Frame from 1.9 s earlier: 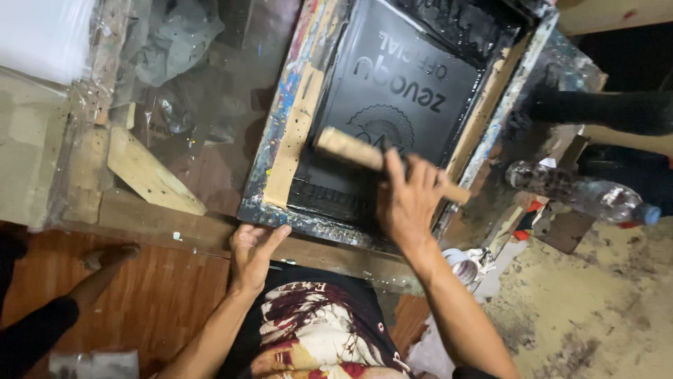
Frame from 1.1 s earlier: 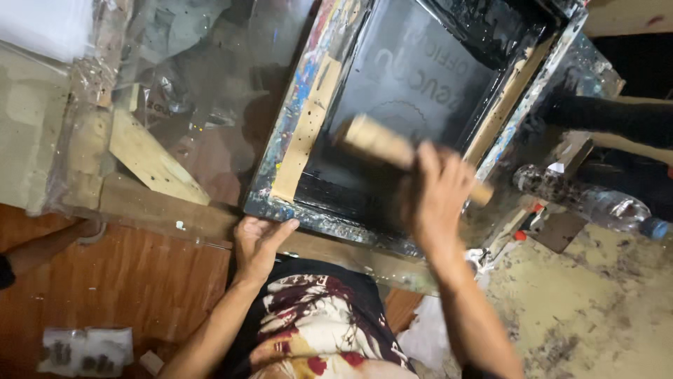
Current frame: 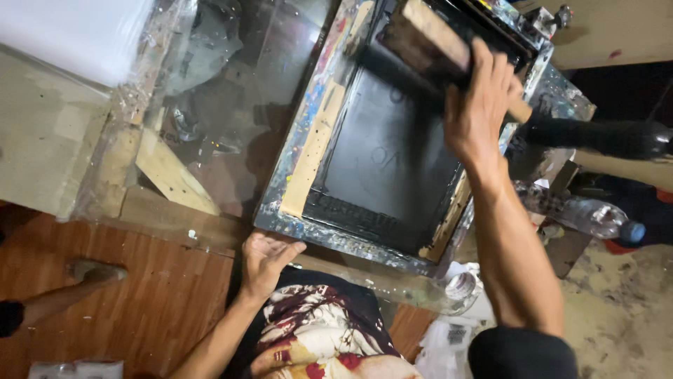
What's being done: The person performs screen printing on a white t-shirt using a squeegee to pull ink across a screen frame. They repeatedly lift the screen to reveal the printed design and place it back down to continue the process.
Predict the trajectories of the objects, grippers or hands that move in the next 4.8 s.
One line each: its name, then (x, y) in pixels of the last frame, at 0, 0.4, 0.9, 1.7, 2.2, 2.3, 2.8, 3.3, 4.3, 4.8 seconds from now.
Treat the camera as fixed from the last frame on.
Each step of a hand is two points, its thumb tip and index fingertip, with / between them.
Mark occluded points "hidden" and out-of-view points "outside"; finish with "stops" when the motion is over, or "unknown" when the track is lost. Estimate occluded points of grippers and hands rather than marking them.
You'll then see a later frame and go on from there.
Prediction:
wooden squeegee: (461, 63) (499, 273) outside outside outside outside (513, 270) (475, 116) (390, 215) (418, 136)
paint-stained screen printing frame: (405, 128) (451, 149) (521, 148) (599, 183) (559, 186) (551, 190) (484, 173) (405, 127) stops
clear plastic bag with logo: hidden hidden (381, 181) (395, 186) (259, 147) (221, 128) (176, 230) hidden hidden hidden
left hand: (305, 244)/(272, 269) (350, 325)/(344, 254) (306, 215)/(280, 179) (317, 210)/(326, 194) (147, 200)/(132, 170) (100, 206)/(72, 181) (350, 319)/(333, 241) (307, 252)/(287, 245) (302, 229)/(294, 220) (312, 235)/(308, 238)
right hand: (449, 91)/(474, 42) (505, 310)/(551, 277) outside outside outside outside (540, 290)/(571, 295) (470, 129)/(474, 97) (383, 223)/(386, 198) (412, 155)/(415, 120)

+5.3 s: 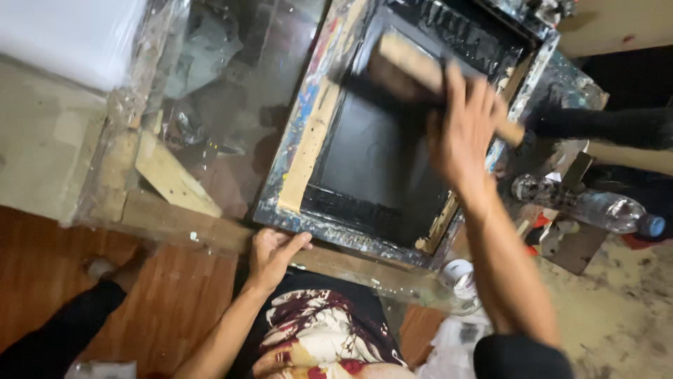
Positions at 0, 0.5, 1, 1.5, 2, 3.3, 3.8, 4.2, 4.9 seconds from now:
wooden squeegee: (446, 89) (408, 155) (459, 32) (517, 248) outside outside (555, 253) (434, 249) (456, 81)
paint-stained screen printing frame: (405, 121) (405, 117) (403, 119) (469, 149) (658, 216) (668, 233) (485, 172) (426, 151) (397, 117)
clear plastic bag with logo: hidden hidden hidden hidden (423, 206) (437, 246) (204, 295) (204, 295) hidden
left hand: (308, 234)/(311, 245) (308, 232)/(308, 238) (308, 239)/(309, 249) (359, 324)/(362, 270) (303, 205)/(288, 189) (265, 216)/(257, 189) (155, 243)/(49, 246) (319, 283)/(304, 249) (311, 257)/(290, 239)
right hand: (430, 114)/(450, 60) (399, 175)/(404, 136) (441, 63)/(459, 2) (540, 275)/(574, 273) outside outside (569, 282)/(609, 298) (440, 267)/(446, 242) (450, 107)/(456, 56)

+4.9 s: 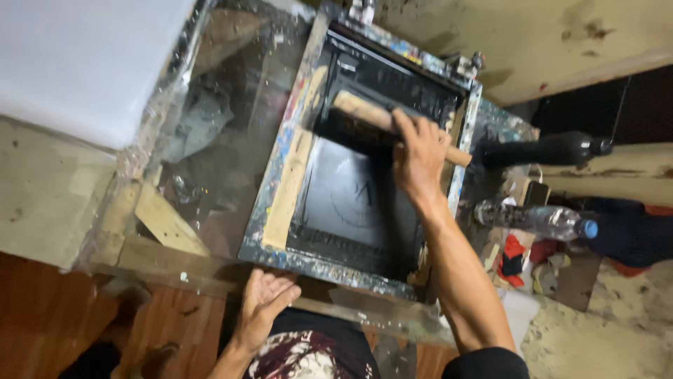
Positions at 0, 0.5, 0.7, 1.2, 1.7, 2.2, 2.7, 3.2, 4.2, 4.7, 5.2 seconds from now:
wooden squeegee: (400, 130) (395, 121) (376, 197) (361, 228) (386, 132) (392, 130) (537, 175) (599, 107) (577, 160) (403, 237) (374, 211)
paint-stained screen printing frame: (363, 163) (366, 161) (368, 160) (371, 158) (367, 157) (365, 159) (393, 158) (430, 137) (420, 156) (382, 164) (368, 156)
clear plastic bag with logo: (336, 239) (336, 239) (336, 239) (336, 239) (336, 239) (336, 239) (336, 239) (346, 196) (217, 170) (167, 168) (167, 168)
left hand: (295, 292)/(275, 278) (292, 294)/(272, 283) (292, 287)/(265, 284) (287, 263)/(279, 260) (291, 268)/(287, 271) (291, 280)/(281, 305) (304, 275)/(277, 233) (280, 235)/(273, 228) (73, 205)/(53, 196) (289, 306)/(268, 264) (297, 294)/(272, 284)
right hand: (400, 150)/(396, 111) (396, 138)/(387, 103) (381, 199)/(366, 180) (356, 240)/(348, 214) (379, 155)/(379, 117) (393, 152)/(393, 112) (536, 218)/(581, 223) (608, 167)/(650, 143) (575, 190)/(621, 180) (421, 262)/(434, 245) (377, 214)/(368, 190)

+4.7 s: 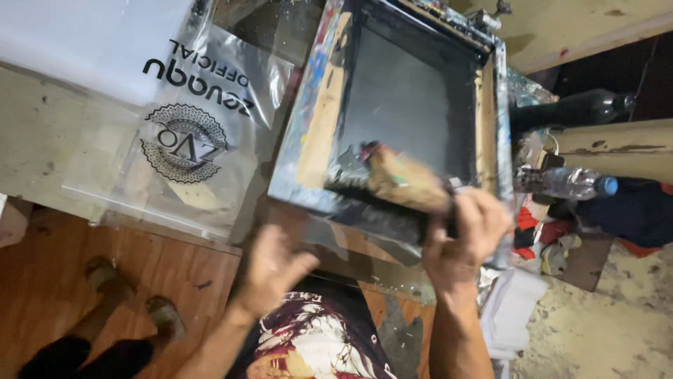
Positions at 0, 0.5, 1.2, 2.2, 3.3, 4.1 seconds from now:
wooden squeegee: (426, 186) (394, 169) (389, 184) (423, 48) hidden (603, 77)
paint-stained screen printing frame: (405, 116) (386, 119) (387, 126) (387, 125) (467, 82) (456, 81)
clear plastic bag with logo: hidden hidden hidden hidden (368, 154) (250, 140)
left hand: (311, 258)/(288, 222) (315, 254)/(291, 245) (304, 228)/(296, 224) (306, 226)/(308, 235) (302, 194)/(295, 190) (146, 161)/(131, 149)
right hand: (443, 209)/(457, 194) (396, 173)/(388, 149) (389, 202)/(382, 171) (408, 72)/(414, 32) (621, 128)/(651, 106) (603, 119)/outside

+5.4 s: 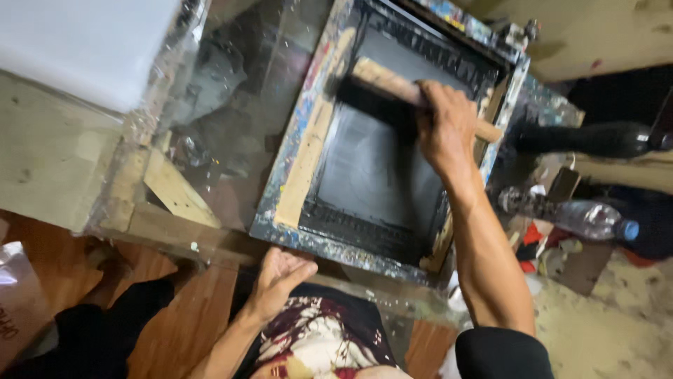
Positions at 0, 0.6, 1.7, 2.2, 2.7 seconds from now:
wooden squeegee: (425, 102) (381, 218) (429, 177) hidden hidden
paint-stained screen printing frame: (391, 139) (397, 139) (400, 147) (479, 122) (492, 118)
clear plastic bag with logo: (381, 257) (381, 257) (381, 257) (381, 257) (361, 219)
left hand: (310, 267)/(290, 264) (304, 241)/(299, 237) (321, 285)/(320, 270) (302, 234)/(289, 198) (298, 215)/(293, 215)
right hand: (420, 112)/(418, 90) (372, 227)/(371, 200) (440, 192)/(443, 162) outside/(645, 199) (656, 174)/outside

